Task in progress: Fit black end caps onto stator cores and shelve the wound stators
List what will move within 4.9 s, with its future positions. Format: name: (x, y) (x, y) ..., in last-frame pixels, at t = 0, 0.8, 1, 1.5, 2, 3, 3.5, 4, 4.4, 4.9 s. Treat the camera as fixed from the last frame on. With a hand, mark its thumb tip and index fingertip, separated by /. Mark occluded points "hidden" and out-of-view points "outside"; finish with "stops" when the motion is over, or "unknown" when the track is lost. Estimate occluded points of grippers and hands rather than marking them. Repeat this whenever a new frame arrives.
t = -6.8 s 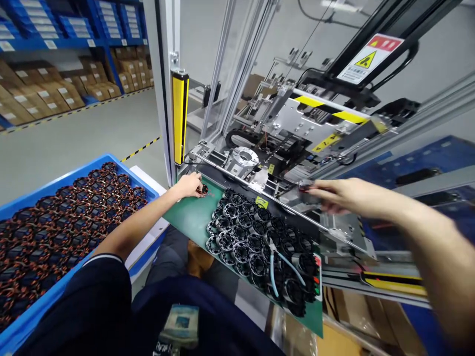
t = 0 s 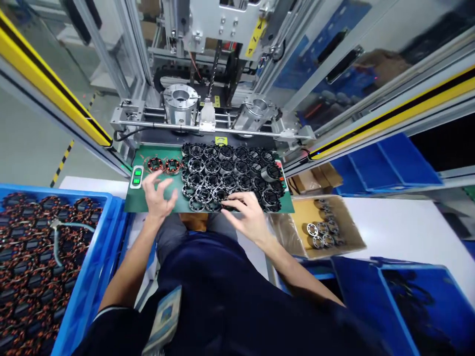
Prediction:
steel stator core with black caps: (232, 203) (266, 206) (265, 209) (259, 209) (243, 200) (267, 96) (267, 100) (260, 103) stops
steel stator core with black caps: hidden (226, 206) (232, 216) (229, 218) (219, 214) (198, 207) (198, 208) (194, 213) (185, 214) (194, 207)
left hand: (177, 188)/(174, 180) (225, 227)/(211, 217) (239, 244)/(221, 232) (237, 242)/(224, 230) (222, 229)/(209, 226) (201, 221)/(191, 201) (193, 211)/(205, 204) (197, 216)/(201, 198) (188, 220)/(183, 196) (215, 223)/(200, 189)
right hand: (221, 210)/(219, 205) (267, 225)/(265, 199) (272, 229)/(258, 180) (266, 213)/(245, 195) (249, 207)/(222, 185) (263, 110)/(260, 92) (268, 112)/(263, 94) (249, 75)/(247, 75) (234, 74)/(234, 82) (213, 230)/(188, 219)

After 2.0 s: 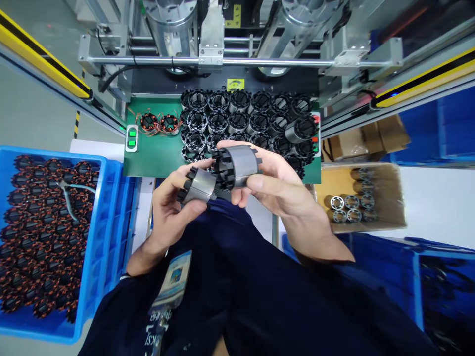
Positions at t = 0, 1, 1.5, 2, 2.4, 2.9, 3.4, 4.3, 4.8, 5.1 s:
steel stator core with black caps: (237, 167) outside outside outside stops
steel stator core with black caps: (198, 187) (176, 176) (159, 180) (160, 185) (156, 185) (171, 176) outside outside outside outside
left hand: (205, 204)/(194, 198) (183, 193)/(180, 167) (158, 182)/(190, 171) (170, 188)/(188, 164) (164, 191)/(170, 161) (201, 195)/(192, 152) (164, 156)/(164, 156) (160, 153)/(161, 156) stops
right hand: (242, 178)/(216, 146) (309, 11)/outside (318, 15)/outside outside outside (197, 203)/(170, 189) outside (162, 34)/outside unknown

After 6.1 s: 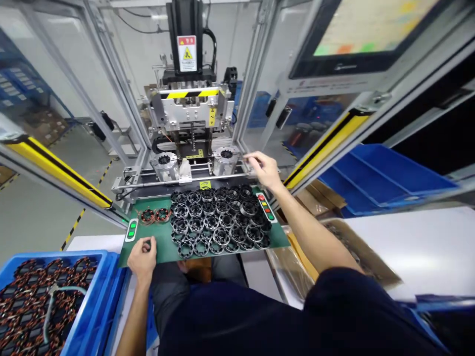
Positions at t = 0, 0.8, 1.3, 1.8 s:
left hand: (152, 238)/(150, 241) (151, 237)/(150, 239) (153, 239)/(152, 241) (289, 301)/(293, 295)
right hand: (248, 160)/(241, 161) (275, 226)/(266, 216) outside (437, 327)/(455, 346)

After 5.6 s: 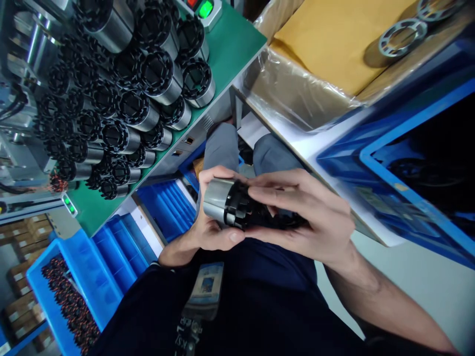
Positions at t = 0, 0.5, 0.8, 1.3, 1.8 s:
bunch of black plastic end caps: (276, 216) (279, 210) (274, 209) (272, 210) (262, 206)
right hand: (241, 229)/(247, 191) (245, 215)/(260, 175) (239, 218)/(249, 175) (233, 226)/(245, 190) (240, 224)/(248, 181)

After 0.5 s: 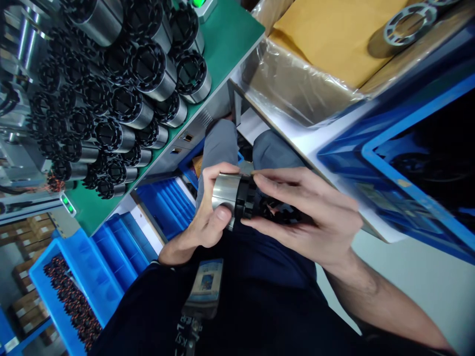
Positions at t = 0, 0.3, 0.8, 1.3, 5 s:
bunch of black plastic end caps: (276, 210) (271, 208) (269, 209) (259, 205) (274, 190)
right hand: (242, 214)/(255, 173) (236, 217)/(244, 174) (230, 225)/(241, 188) (237, 223)/(244, 179) (241, 211)/(263, 163)

